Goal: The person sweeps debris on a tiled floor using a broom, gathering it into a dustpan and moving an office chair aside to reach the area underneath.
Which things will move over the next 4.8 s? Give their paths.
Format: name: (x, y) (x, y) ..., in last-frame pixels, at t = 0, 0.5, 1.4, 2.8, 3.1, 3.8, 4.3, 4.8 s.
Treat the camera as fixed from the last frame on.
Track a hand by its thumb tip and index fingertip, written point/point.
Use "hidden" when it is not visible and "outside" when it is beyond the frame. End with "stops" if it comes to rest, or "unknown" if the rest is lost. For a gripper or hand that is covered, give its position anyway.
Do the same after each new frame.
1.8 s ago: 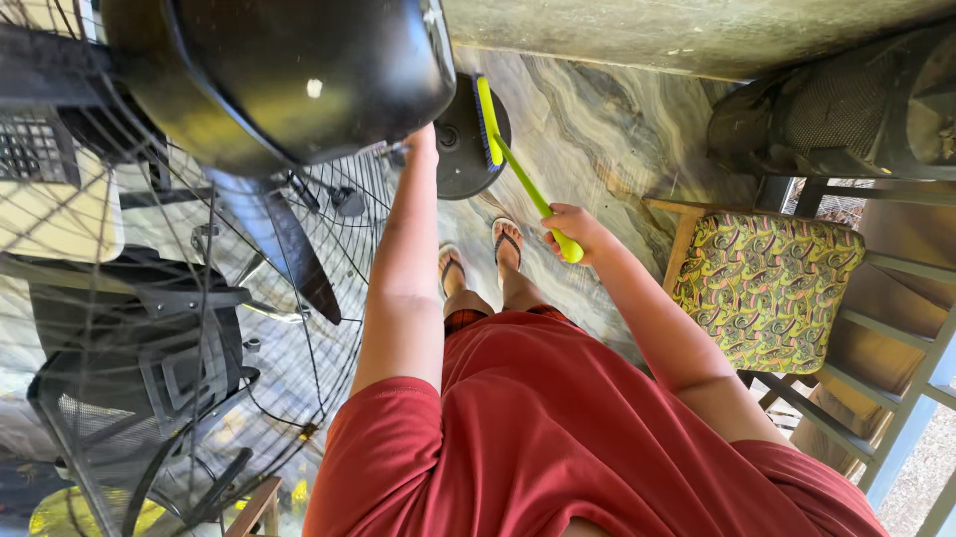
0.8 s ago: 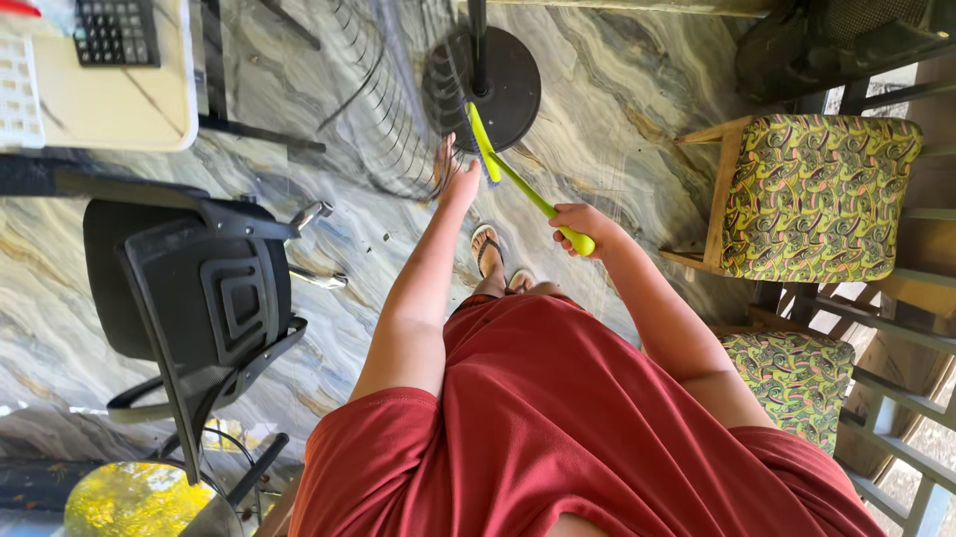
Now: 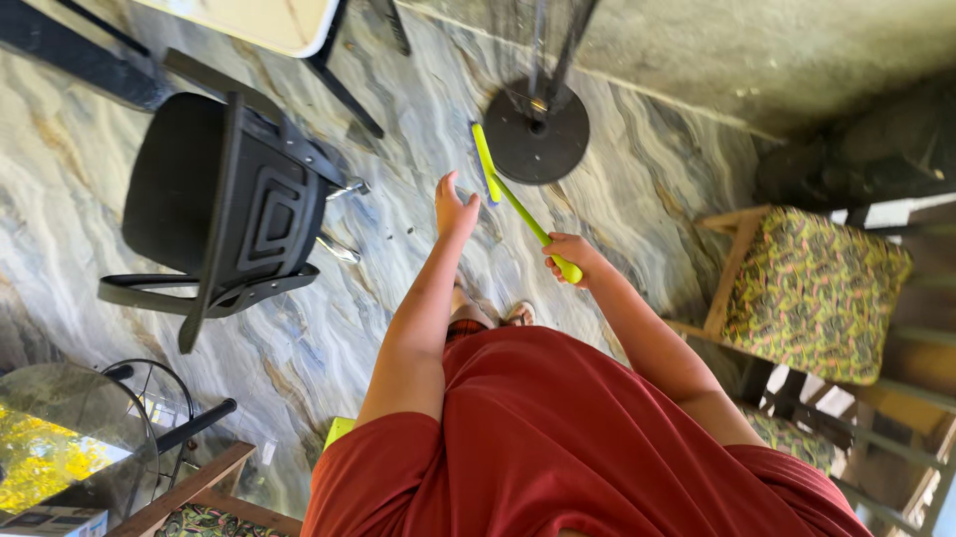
lime green broom with blue bristles: (518, 207) (453, 145) (466, 60) (451, 59) (421, 98) (412, 155) (421, 210) (372, 279)
left hand: (475, 195)/(454, 171) (399, 166)/(383, 145) (361, 87)/(352, 61) (344, 90)/(349, 66) (342, 87)/(347, 61) (298, 165)/(298, 136) (301, 216)/(299, 190) (321, 257)/(323, 235)
right hand: (545, 250)/(547, 233) (469, 199)/(478, 185) (468, 106)/(474, 106) (463, 117)/(472, 97) (421, 159)/(429, 142) (396, 212)/(409, 200) (416, 276)/(431, 253) (364, 340)/(383, 316)

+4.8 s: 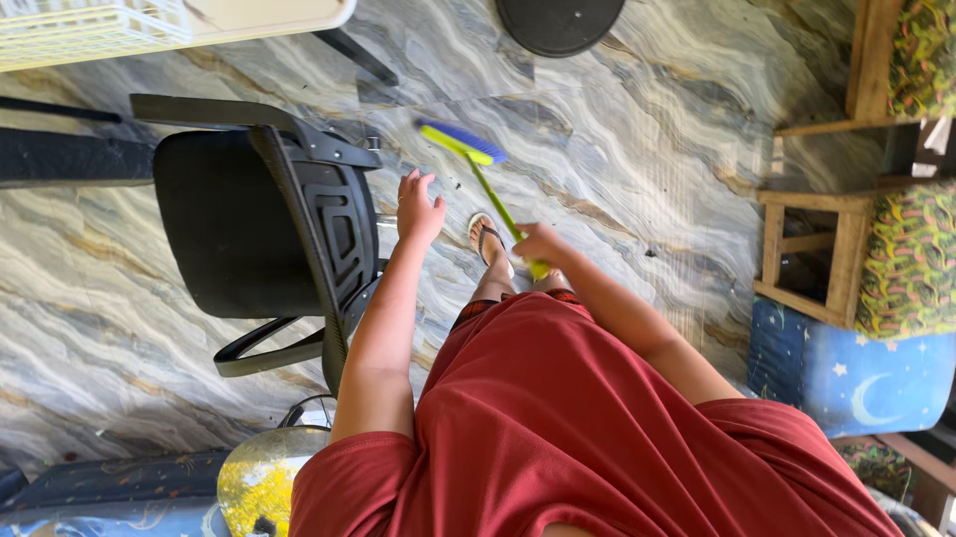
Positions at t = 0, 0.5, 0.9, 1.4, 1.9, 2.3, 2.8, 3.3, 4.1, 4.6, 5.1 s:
lime green broom with blue bristles: (491, 197) (625, 179) (697, 218) (641, 235) (629, 268) (598, 261) (697, 249) (734, 200) (708, 165) (772, 165) (766, 143)
left hand: (441, 198)/(431, 176) (514, 226)/(505, 204) (534, 260)/(528, 238) (528, 266)/(525, 245) (525, 271)/(522, 249) (526, 263)/(526, 242) (553, 237)/(554, 215) (615, 195)/(621, 171) (606, 170)/(610, 149) (658, 172)/(665, 152) (644, 169)/(652, 149)
right hand: (516, 254)/(518, 226) (639, 258)/(641, 266) (676, 269)/(676, 275) (658, 321)/(662, 321) (607, 322)/(606, 330) (604, 341)/(605, 347) (665, 324)/(668, 324) (703, 269)/(703, 272) (658, 230)/(660, 231) (716, 262)/(721, 260) (705, 171)/(712, 176)

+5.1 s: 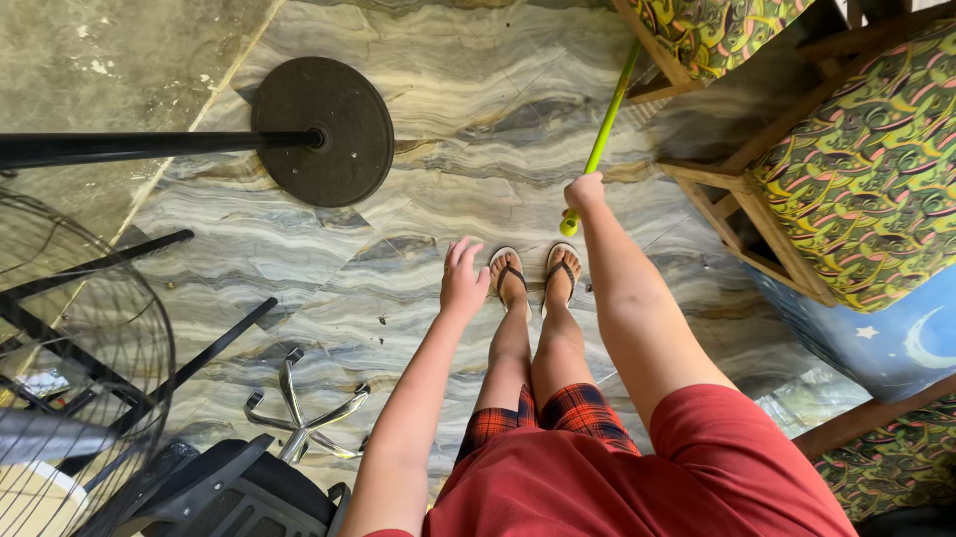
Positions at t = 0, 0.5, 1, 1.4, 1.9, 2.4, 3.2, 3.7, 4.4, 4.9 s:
lime green broom with blue bristles: (611, 116) (585, 181) (549, 235) (624, 276) (661, 306) (718, 174) (662, 218) (602, 252) (627, 100) (591, 198)
left hand: (485, 271)/(480, 247) (475, 278)/(470, 259) (466, 275)/(458, 252) (488, 285)/(481, 265) (506, 300)/(500, 278) (509, 306)/(502, 283) (509, 316)/(503, 293) (500, 312)/(493, 291) (501, 311)/(491, 290) (508, 294)/(495, 276)
right hand: (573, 185)/(587, 179) (563, 309)/(586, 293) (567, 363)/(582, 339) (616, 394)/(615, 376) (646, 410)/(643, 392) (664, 231)/(665, 233) (617, 297)/(637, 262) (619, 337)/(630, 296) (621, 157)/(629, 138) (629, 285)/(620, 256)

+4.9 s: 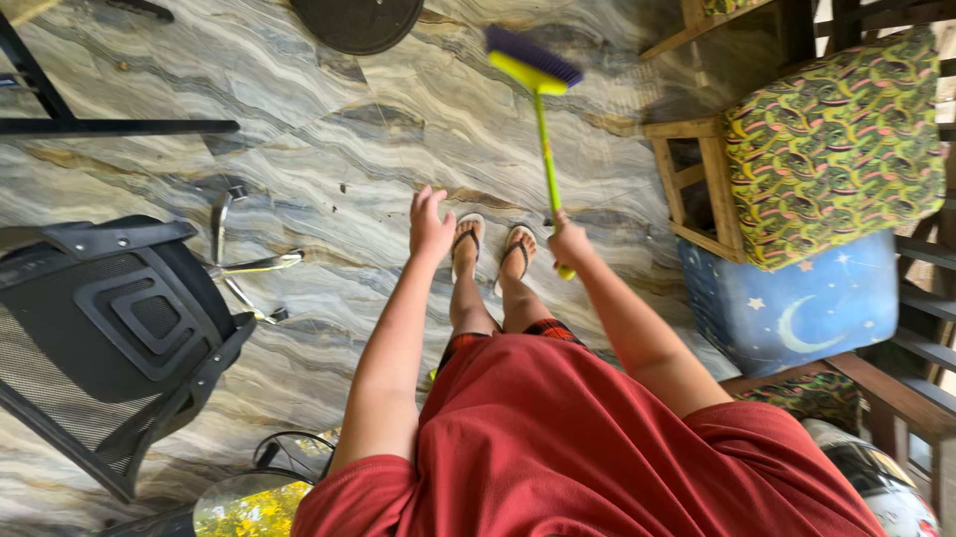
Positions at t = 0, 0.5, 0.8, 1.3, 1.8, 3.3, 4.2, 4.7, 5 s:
lime green broom with blue bristles: (547, 152) (587, 165) (570, 196) (563, 159) (512, 212) (602, 362) (598, 366) (557, 374) (580, 358)
left hand: (451, 214)/(444, 194) (444, 224)/(436, 205) (440, 233)/(432, 213) (429, 239)/(420, 222) (411, 258)/(404, 241) (491, 325)/(494, 305) (481, 367)/(485, 348) (459, 364)/(463, 345) (477, 350)/(481, 330)
right hand: (555, 237)/(555, 211) (579, 241)/(591, 213) (558, 266)/(567, 244) (565, 227)/(571, 200) (524, 281)/(525, 255) (577, 434)/(594, 404) (570, 418)/(586, 391) (550, 448)/(561, 412) (587, 440)/(594, 401)

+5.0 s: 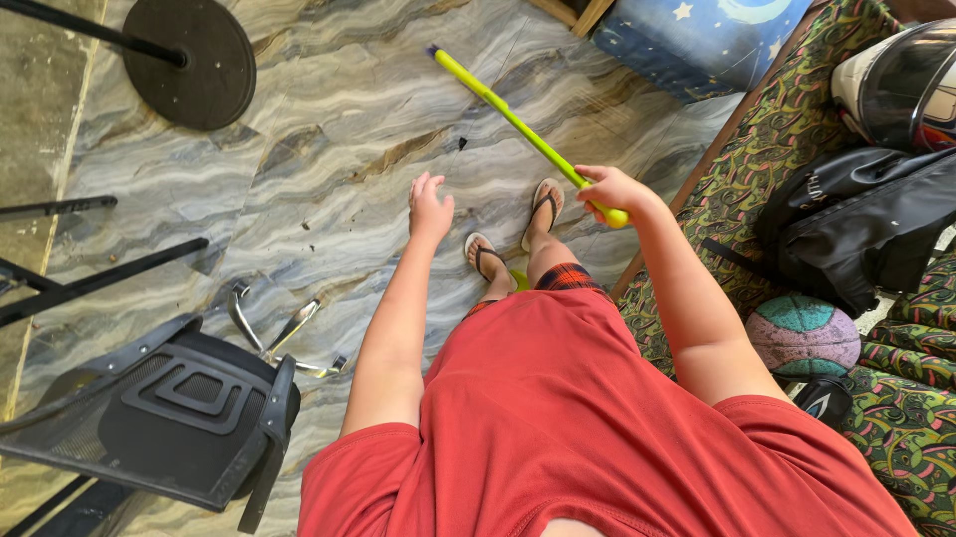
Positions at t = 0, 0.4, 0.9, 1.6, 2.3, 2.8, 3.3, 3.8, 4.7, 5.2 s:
lime green broom with blue bristles: (526, 133) (518, 110) (486, 60) outside outside outside outside outside outside outside
wooden stool with green patterned cushion: (575, 12) (575, 12) (575, 12) outside outside outside outside outside outside outside
left hand: (449, 200)/(441, 181) (492, 146)/(484, 120) (552, 87)/(553, 69) outside outside outside outside outside outside outside
right hand: (579, 198)/(573, 167) (578, 161)/(566, 135) (560, 79)/(544, 74) outside outside outside outside outside outside outside

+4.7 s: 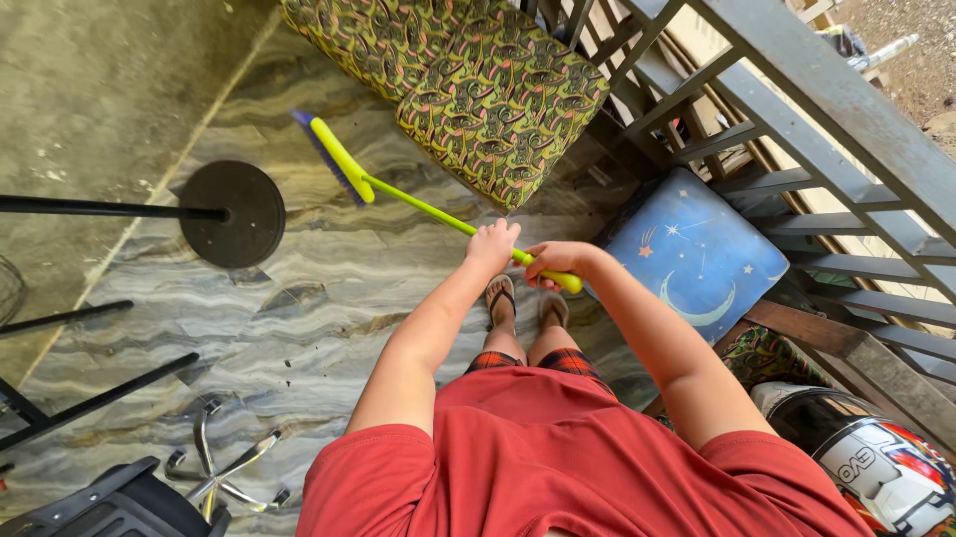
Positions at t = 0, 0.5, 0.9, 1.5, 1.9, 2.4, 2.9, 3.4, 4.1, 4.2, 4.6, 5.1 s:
lime green broom with blue bristles: (433, 213) (474, 170) (604, 140) (630, 218) (671, 166) (669, 164) (653, 218) (622, 204) (603, 187) (597, 205) (642, 151) (635, 225)
left hand: (508, 240)/(510, 232) (538, 245)/(559, 208) (532, 267)/(523, 221) (520, 281)/(494, 247) (504, 328)/(480, 299) (499, 324)/(476, 295) (500, 314)/(474, 286) (500, 312)/(475, 283) (500, 312)/(475, 283) (500, 313)/(474, 284) (497, 311)/(472, 282) (491, 305)/(465, 277)
right hand: (528, 279)/(520, 274) (562, 276)/(557, 267) (633, 237)/(634, 190) (703, 328)/(696, 272) (690, 236)/(690, 205) (701, 241)/(695, 197) (745, 305)/(723, 253) (686, 280)/(672, 234) (634, 270)/(633, 231) (643, 295)/(636, 260) (689, 239)/(683, 201) (712, 294)/(696, 252)

